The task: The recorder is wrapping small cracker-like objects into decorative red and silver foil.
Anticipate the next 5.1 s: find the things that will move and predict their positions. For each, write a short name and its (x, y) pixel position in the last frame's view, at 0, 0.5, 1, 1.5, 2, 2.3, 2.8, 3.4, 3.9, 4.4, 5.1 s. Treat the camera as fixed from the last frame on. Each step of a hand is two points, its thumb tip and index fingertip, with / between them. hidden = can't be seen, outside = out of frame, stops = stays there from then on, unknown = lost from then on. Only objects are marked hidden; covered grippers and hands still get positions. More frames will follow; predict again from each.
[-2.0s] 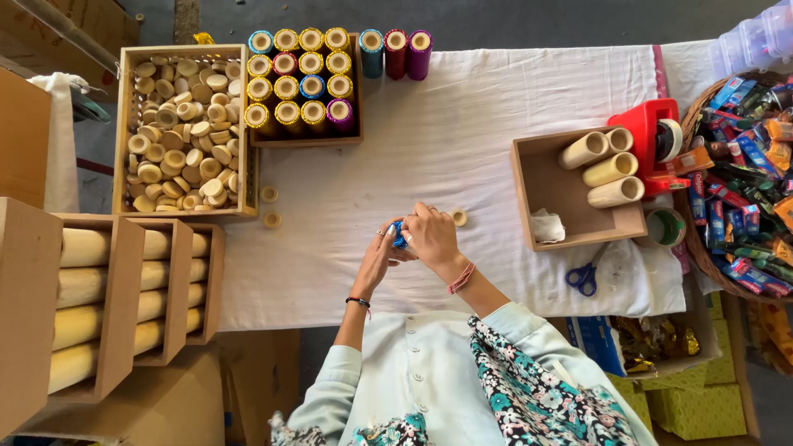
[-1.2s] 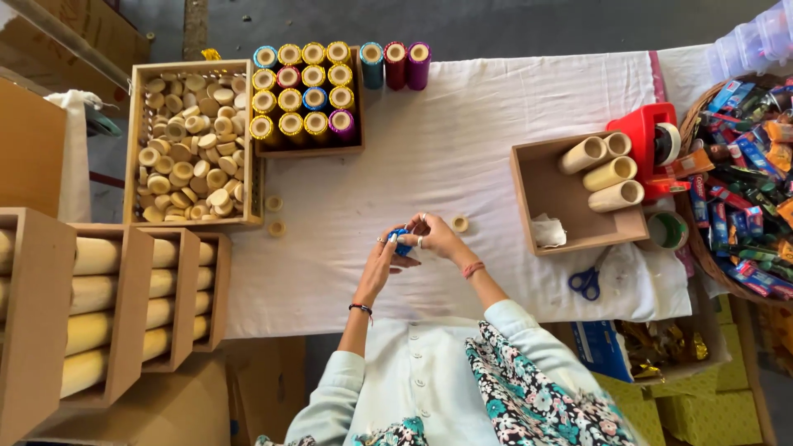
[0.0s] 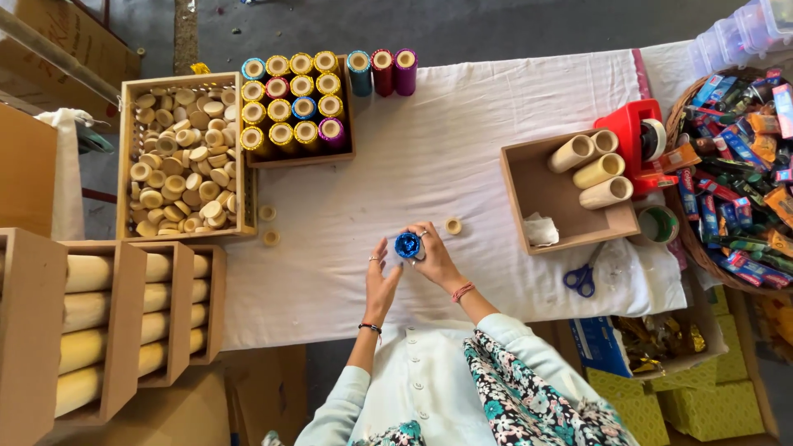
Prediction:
round wooden cap: (454, 227) (435, 234) (417, 240) (414, 239) (411, 239) (411, 240) (411, 241) (405, 242) hidden hidden (411, 237)
left hand: (399, 266)/(383, 238) (428, 250)/(412, 224) (422, 252)/(398, 219) (421, 252)/(404, 224) (418, 253)/(404, 222) (405, 238)/(407, 222) (406, 237)/(409, 223) (380, 234)/(387, 214) (406, 236)/(409, 221) (406, 238)/(408, 225) (389, 235)/(403, 220)
right hand: (408, 257)/(404, 231) (431, 246)/(429, 215) (413, 248)/(417, 227) (407, 252)/(411, 232) (410, 245)/(410, 229) (417, 236)/(410, 229) (418, 235)/(411, 230) (434, 222)/(418, 217) (418, 233)/(411, 227) (415, 238)/(410, 229) (409, 247)/(411, 217)

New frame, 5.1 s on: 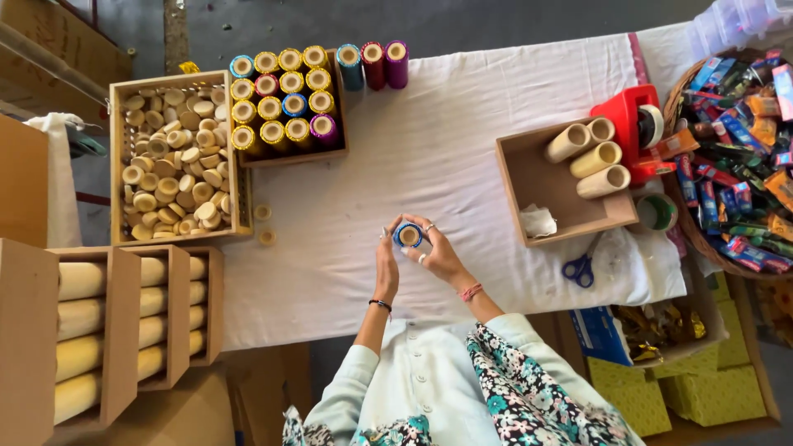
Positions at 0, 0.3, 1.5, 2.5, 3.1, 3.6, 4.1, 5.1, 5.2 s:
blue foil-wrapped tube: (409, 235) (411, 239) (424, 45) (425, 58) stops
round wooden cap: (409, 234) (411, 238) (425, 34) (427, 46) stops
round wooden cap: (266, 238) (266, 238) (266, 238) (266, 238) (266, 238) (266, 238) (266, 238) (381, 241) (387, 243)
small white wiping cloth: (538, 222) (538, 222) (538, 222) (538, 222) (538, 222) (549, 216) (559, 211) (399, 253) (408, 251)
left hand: (387, 233)/(400, 217) (379, 233)/(392, 219) (400, 245)/(381, 221) (401, 247)/(380, 224) (393, 252)/(380, 231) (371, 290)/(368, 263) (337, 274)/(325, 257) (387, 257)/(378, 237) (392, 255)/(382, 241)
right hand: (407, 245)/(408, 215) (406, 254)/(407, 218) (421, 72)/(434, 47) (415, 175)/(428, 147) (448, 264)/(444, 240) (527, 207)/(529, 201) (559, 216)/(564, 210) (407, 263)/(399, 247) (416, 264)/(407, 245)

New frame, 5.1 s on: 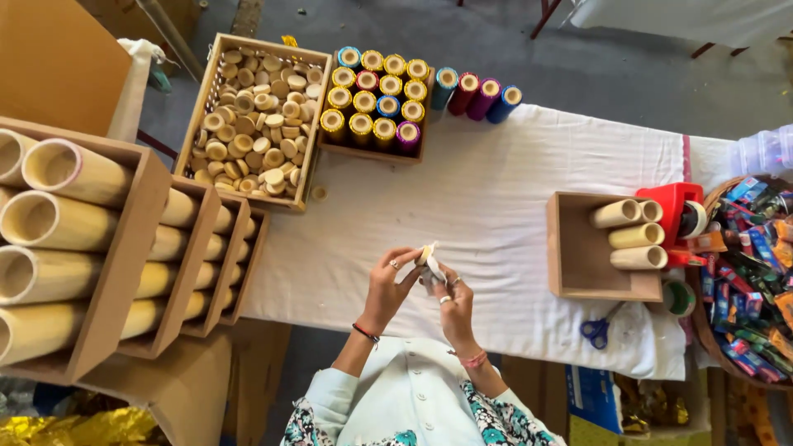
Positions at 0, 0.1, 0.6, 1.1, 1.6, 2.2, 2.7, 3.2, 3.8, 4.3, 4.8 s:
round wooden cap: (424, 255) (428, 258) (460, 279) (443, 268) (442, 250) (440, 232) (440, 242) (431, 241) (441, 245) (444, 246) (437, 242)
small white wiping cloth: (431, 269) (440, 269) (462, 283) (451, 282) (438, 258) (441, 233) (420, 239) (436, 244) (440, 251) stops
left hand: (421, 270)/(419, 250) (425, 270)/(422, 254) (450, 280)/(457, 275) (437, 272)/(442, 262) (424, 246)/(434, 244) (426, 244)/(430, 228) (421, 249)/(434, 243) (422, 243)/(427, 236) (432, 249)/(441, 240) (436, 249)/(442, 241) (424, 243)/(431, 244)
right hand: (435, 280)/(430, 262) (443, 283)/(438, 263) (463, 298)/(463, 295) (451, 293)/(452, 283) (442, 279)/(442, 261) (448, 253)/(444, 232) (426, 263)/(418, 246) (444, 260)/(440, 245) (451, 267)/(447, 257) (451, 267)/(448, 259) (444, 262)/(447, 249)

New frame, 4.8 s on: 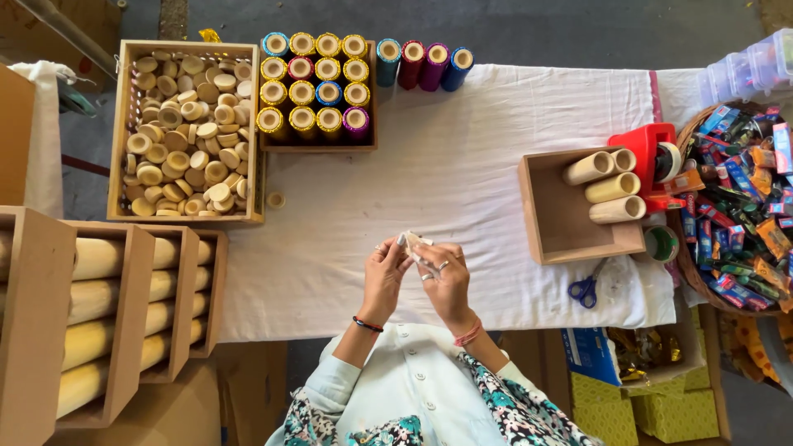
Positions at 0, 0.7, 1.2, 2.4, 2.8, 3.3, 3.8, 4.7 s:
small white wiping cloth: (414, 247) (397, 242) (398, 238) (398, 243) (404, 244) (409, 258) (412, 250) (409, 262)
right hand: (418, 259)/(418, 246) (406, 269)/(397, 245) (412, 262)/(407, 243) (411, 250)/(407, 235) (416, 252)/(413, 236) (416, 260)/(414, 245) (422, 267)/(415, 257) (419, 265)/(416, 252)

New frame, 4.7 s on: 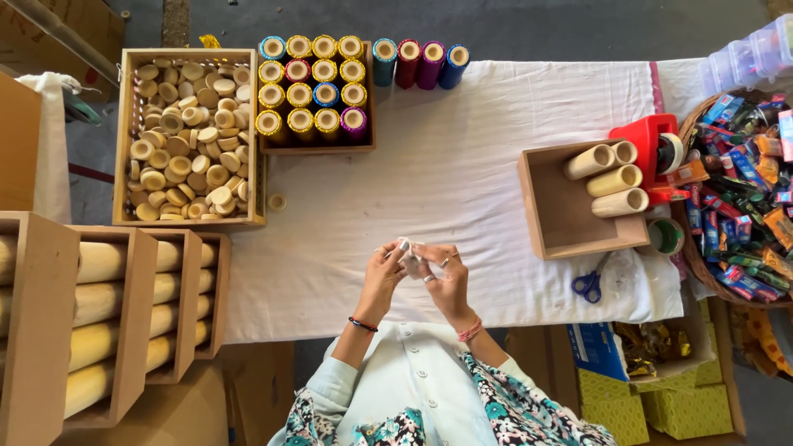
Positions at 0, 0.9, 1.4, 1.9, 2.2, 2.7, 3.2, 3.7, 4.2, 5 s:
round wooden cap: hidden hidden (414, 242) (413, 248) (404, 242) (377, 237) stops
small white wiping cloth: (410, 258) (419, 248) (420, 248) (422, 257) (442, 260) (435, 281) (435, 285) (607, 226) (616, 201) (495, 249)
bare wooden tube: (619, 203) (619, 203) (619, 203) (619, 203) (619, 203) (619, 203) (619, 203) (619, 203) (609, 195) (466, 262)
left hand: (402, 245)/(405, 243) (414, 255)/(423, 248) (415, 253)/(410, 232) (414, 253)/(411, 239) (409, 249)/(404, 232) (386, 248)/(373, 233) (387, 253)/(360, 227) (376, 268)/(351, 247) (402, 283)/(373, 264) (468, 271)/(457, 249)
right hand: (420, 261)/(416, 248) (430, 250)/(427, 239) (427, 255)/(423, 245) (424, 261)/(425, 252) (452, 262)/(447, 247) (444, 280)/(439, 269) (446, 282)/(440, 269) (611, 230)/(629, 211) (609, 204)/(614, 191) (497, 261)/(507, 244)

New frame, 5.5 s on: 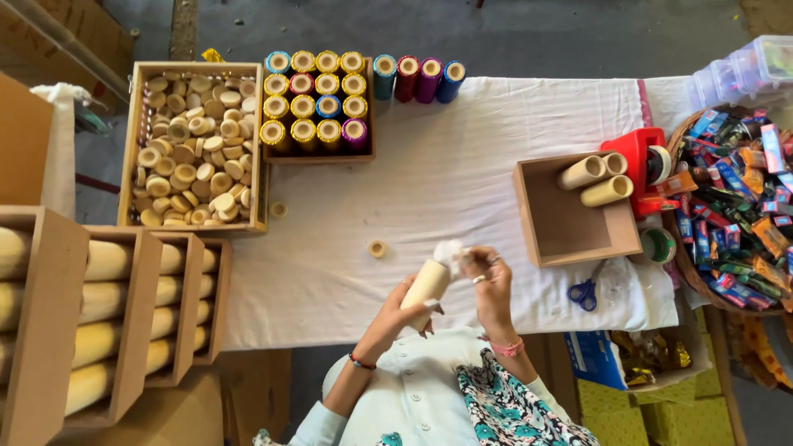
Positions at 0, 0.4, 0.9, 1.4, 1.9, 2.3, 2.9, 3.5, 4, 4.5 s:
small white wiping cloth: (449, 255) (399, 269) (395, 268) (389, 271) (389, 275) (403, 317) (401, 311) (389, 318) (398, 315) (404, 320)
bare wooden tube: (425, 290) (398, 250) (387, 241) (390, 255) (380, 273) (388, 288) (390, 287) (381, 288) (389, 288) (395, 294)
left hand: (433, 310)/(430, 281) (396, 256)/(409, 259) (382, 258)/(385, 238) (375, 260)/(395, 251) (389, 254)/(380, 235) (375, 251)/(370, 243) (384, 254)/(367, 223) (374, 246)/(362, 221) (380, 252)/(373, 229) (388, 259)/(381, 231)
right hand: (461, 262)/(461, 255) (409, 273)/(406, 244) (405, 269)/(399, 251) (400, 278)/(399, 248) (381, 296)/(398, 252) (387, 313)/(385, 288) (385, 314)/(381, 290) (374, 320)/(372, 296) (383, 317)/(374, 305) (394, 318)/(379, 305)

